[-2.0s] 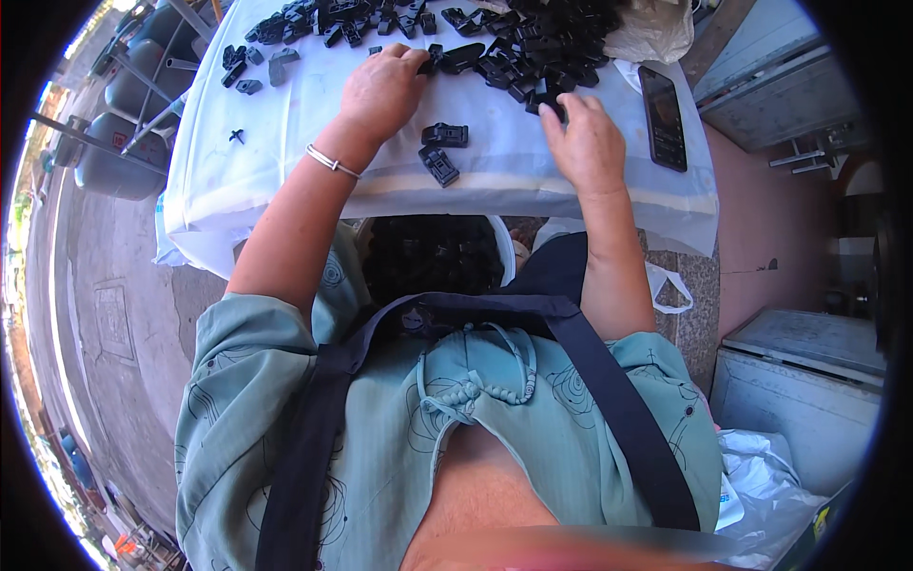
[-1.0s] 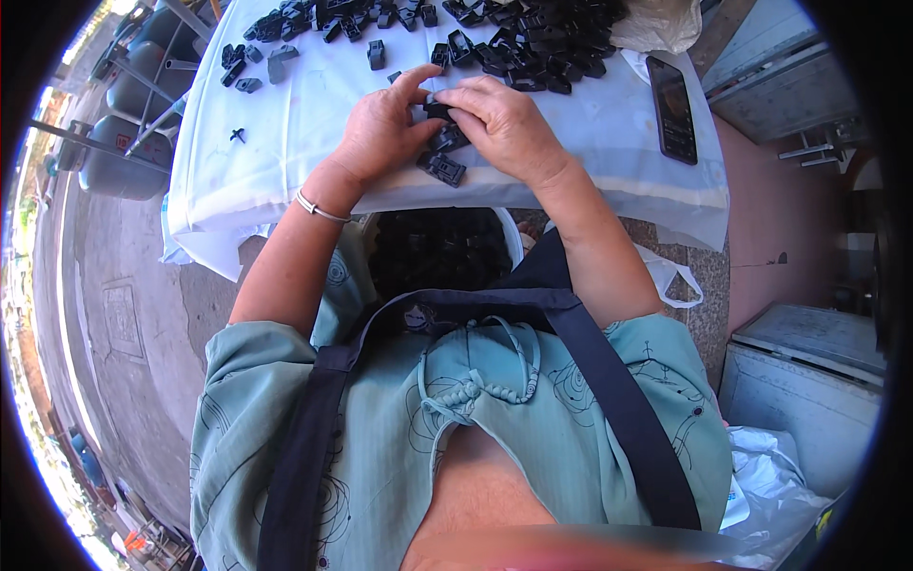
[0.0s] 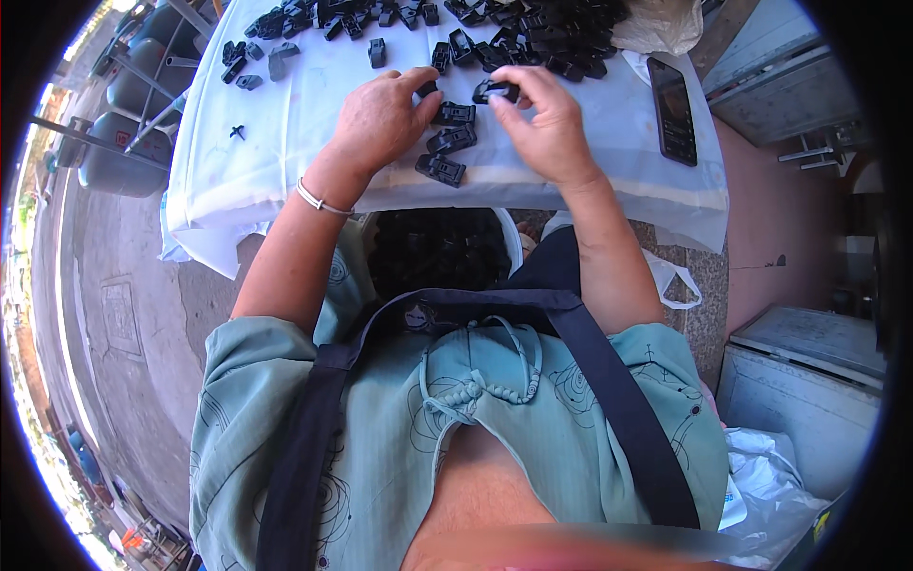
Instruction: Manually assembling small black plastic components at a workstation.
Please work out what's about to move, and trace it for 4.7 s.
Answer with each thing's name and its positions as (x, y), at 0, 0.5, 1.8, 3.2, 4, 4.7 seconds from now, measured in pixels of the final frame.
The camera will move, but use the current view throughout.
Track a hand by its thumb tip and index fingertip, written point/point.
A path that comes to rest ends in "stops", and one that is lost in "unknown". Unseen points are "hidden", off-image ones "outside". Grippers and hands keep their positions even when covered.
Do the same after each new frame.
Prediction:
black plastic buckle: (425, 89) (440, 106) (450, 104) (454, 122) stops
black plastic buckle: hidden hidden hidden (432, 92) (460, 107) (460, 107)
black plastic buckle: (377, 53) (377, 53) (377, 53) (377, 53) (424, 76) (448, 94)
black plastic buckle frame: (495, 93) (448, 107) hidden hidden hidden hidden
black plastic buckle frame: hidden hidden hidden hidden (457, 51) (457, 79)
left hand: (425, 99)/(427, 82) (439, 123)/(444, 68) (433, 112)/(437, 77) (434, 114)/(431, 64) (424, 87)/(432, 66) (437, 110)/(443, 64)
right hand: (495, 98)/(495, 70) (462, 113)/(443, 94) (471, 118)/(451, 103) (453, 99)/(435, 79) (476, 58)/(469, 37) (477, 91)/(464, 70)

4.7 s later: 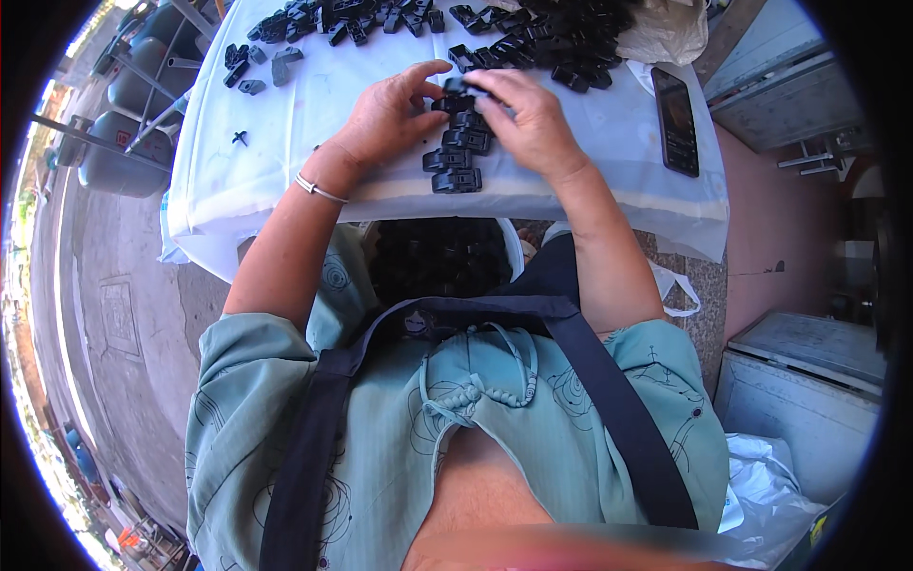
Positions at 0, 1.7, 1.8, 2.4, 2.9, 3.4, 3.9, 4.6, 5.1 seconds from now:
black plastic buckle: hidden (423, 86) (426, 85) (459, 96) (453, 130) (448, 136) (432, 118) (434, 138) (445, 151)
black plastic buckle frame: hidden (514, 78) (514, 78) (498, 79) (515, 94) (532, 110) (528, 113) (456, 134) hidden
left hand: (441, 118)/(448, 71) (423, 94)/(419, 74) (424, 93)/(420, 73) (436, 106)/(443, 80) (428, 142)/(437, 118) (429, 137)/(438, 114) (420, 128)/(426, 98) (432, 139)/(443, 88) (407, 68)/(405, 43)
right hand: (482, 99)/(469, 79) (518, 94)/(492, 77) (517, 96)/(491, 79) (517, 89)/(496, 61) (520, 107)/(510, 74) (538, 121)/(540, 100) (527, 122)/(519, 98) (454, 136)/(435, 114) (455, 127)/(446, 106)

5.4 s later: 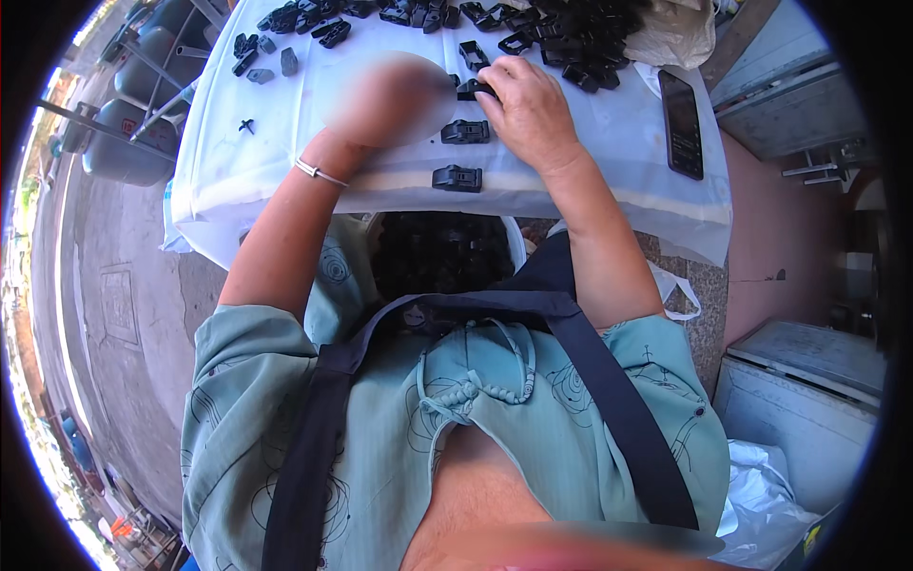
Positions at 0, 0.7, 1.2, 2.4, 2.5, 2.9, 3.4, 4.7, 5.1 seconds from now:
black plastic buckle: (447, 83) (450, 109) (448, 111) (460, 122) stops
black plastic buckle: hidden hidden hidden hidden hidden (439, 70) (456, 94) (458, 132) (460, 139)
black plastic buckle: hidden hidden hidden hidden hidden hidden (372, 85) (372, 85) (398, 90)
black plastic buckle frame: (475, 90) (461, 109) (458, 112) hidden hidden hidden hidden hidden hidden
black plastic buckle frame: (521, 87) (521, 87) (521, 87) (542, 85) (534, 85) (546, 77) (555, 54) hidden hidden
left hand: (431, 86)/(432, 69) (447, 126)/(447, 53) (447, 129)/(450, 59) (420, 33)/(401, 10) (417, 28)/(401, 4) (430, 81)/(435, 56) (459, 99)/(459, 76) (444, 140)/(449, 90) (409, 105)/(403, 65)
right hand: (483, 89)/(485, 73) (465, 113)/(451, 94) (476, 120)/(457, 103) (533, 103)/(533, 76) (532, 98)/(532, 72) (540, 82)/(543, 63) (546, 59)/(546, 36) (479, 133)/(462, 115) (480, 145)/(464, 127)

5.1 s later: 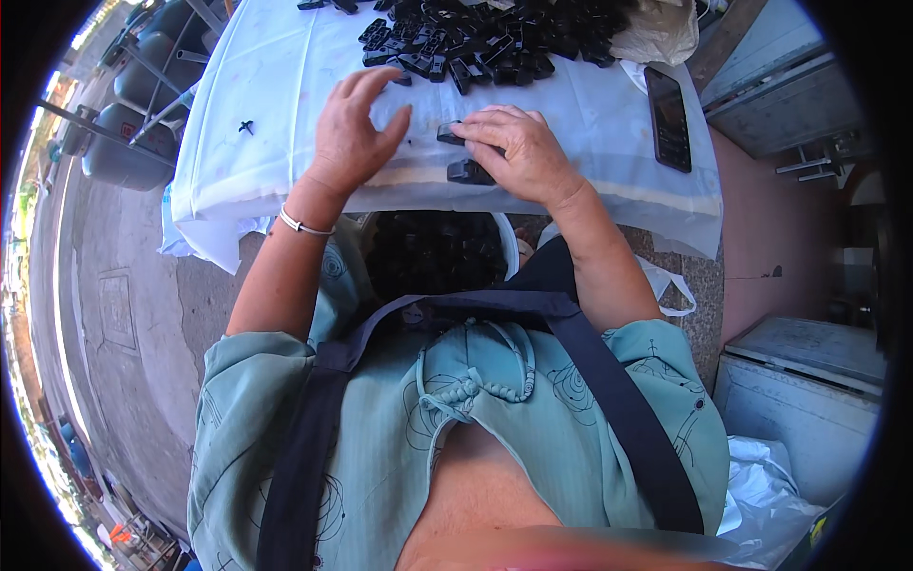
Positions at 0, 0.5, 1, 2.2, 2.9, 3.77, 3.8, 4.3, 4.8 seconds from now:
black plastic buckle: (395, 92) (425, 98) (445, 116) (451, 168) stops
black plastic buckle: hidden hidden hidden (454, 97) (444, 111) (433, 180) stops
black plastic buckle: hidden hidden hidden hidden (406, 67) (408, 76) (410, 79) (400, 90) (385, 76)
black plastic buckle frame: hidden (514, 86) (501, 100) hidden hidden hidden hidden hidden hidden
black plastic buckle frame: hidden hidden hidden (521, 98) (492, 96) hidden hidden hidden hidden
black plastic buckle frame: hidden hidden hidden hidden hidden (466, 78) (462, 78) (471, 102) (477, 121)
left hand: (405, 106)/(399, 68) (434, 110)/(438, 86) (437, 130)/(452, 79) (433, 107)/(454, 84) (424, 119)/(433, 94) (404, 84)/(406, 61) (407, 87)/(408, 65) (406, 92)/(397, 77) (404, 88)/(389, 65)
right hand: (474, 144)/(459, 127) (510, 98)/(512, 73) (506, 107)/(496, 78) (518, 104)/(525, 82) (498, 110)/(490, 79) (468, 88)/(459, 70) (468, 83)/(459, 66) (483, 123)/(466, 112) (494, 122)/(473, 98)

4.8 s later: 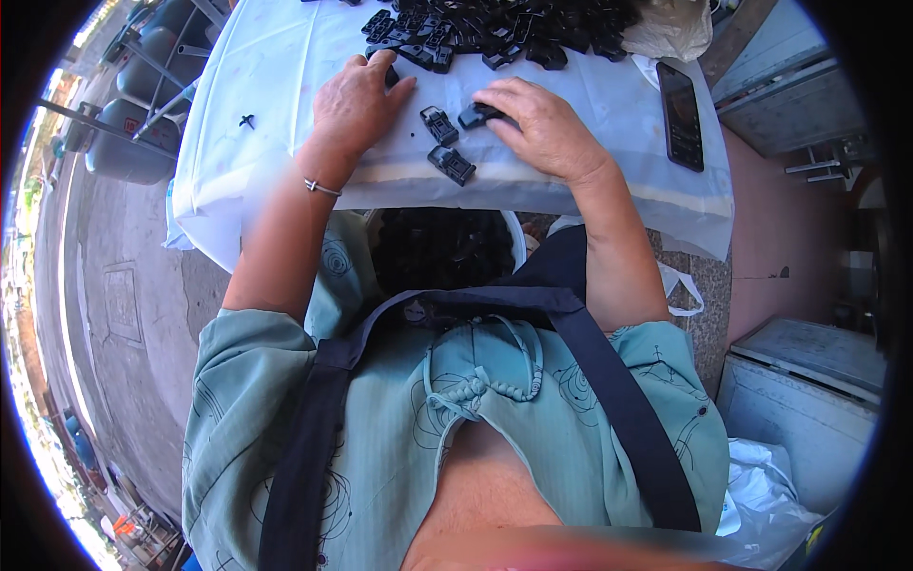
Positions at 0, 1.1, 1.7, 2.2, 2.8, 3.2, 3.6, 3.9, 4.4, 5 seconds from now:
black plastic buckle: (385, 69) (455, 131) (455, 131) (455, 131) (455, 131) (455, 131) (455, 131) (455, 131) hidden hidden
black plastic buckle: hidden (435, 53) (449, 91) (464, 99) (455, 102) (457, 102) (456, 152) stops
black plastic buckle: hidden hidden (384, 51) (384, 51) (384, 51) (390, 70) (395, 90) (439, 92) (437, 91) (459, 109)
black plastic buckle frame: hidden hidden (530, 93) (517, 96) (472, 103) hidden hidden hidden hidden hidden
black plastic buckle frame: hidden hidden (483, 59) (483, 59) (483, 59) (483, 59) (479, 63) (476, 71) (446, 93) hidden
left hand: (406, 80)/(391, 57) (443, 63)/(439, 34) (440, 95)/(451, 66) (447, 115)/(456, 74) (450, 119)/(455, 66) (414, 50)/(431, 41) (390, 101)/(399, 78) (433, 104)/(442, 55) (419, 90)/(421, 43) (457, 82)/(458, 43)
right hand: (499, 115)/(476, 90) (474, 98)/(469, 76) (523, 90)/(524, 72) (518, 100)/(505, 77) (477, 115)/(458, 98) (466, 113)/(454, 97) (464, 63)/(474, 45) (482, 85)/(476, 59) (456, 103)/(442, 90) (530, 70)/(537, 49)

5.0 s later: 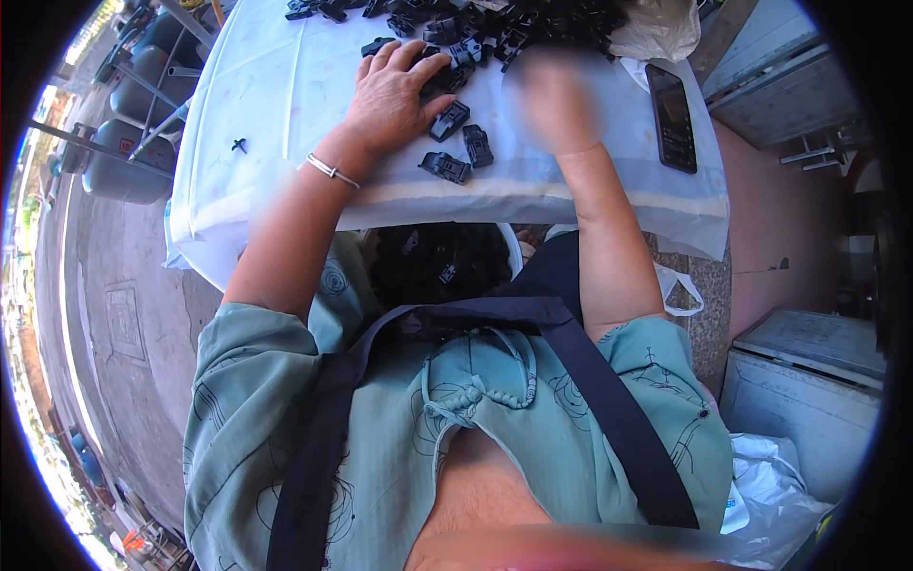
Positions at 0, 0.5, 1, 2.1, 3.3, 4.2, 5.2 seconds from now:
black plastic buckle: hidden hidden (440, 74) (431, 109) (445, 129) (464, 137) hidden
black plastic buckle: hidden hidden hidden hidden (393, 95) (442, 105) (438, 127)
black plastic buckle frame: hidden hidden hidden (499, 94) (451, 133) hidden hidden
black plastic buckle frame: hidden hidden hidden hidden (520, 81) (485, 93) (448, 128)
left hand: (447, 96)/(446, 56) (478, 77)/(485, 34) (446, 84)/(442, 81) (427, 111)/(427, 84) (388, 106)/(394, 80) (451, 113)/(441, 93) (433, 145)/(437, 81)
right hand: (519, 80)/(525, 58) (522, 74)/(527, 64) (527, 59)/(527, 73) (503, 106)/(497, 74) (469, 122)/(464, 100) (494, 95)/(493, 76) (461, 128)/(444, 110)

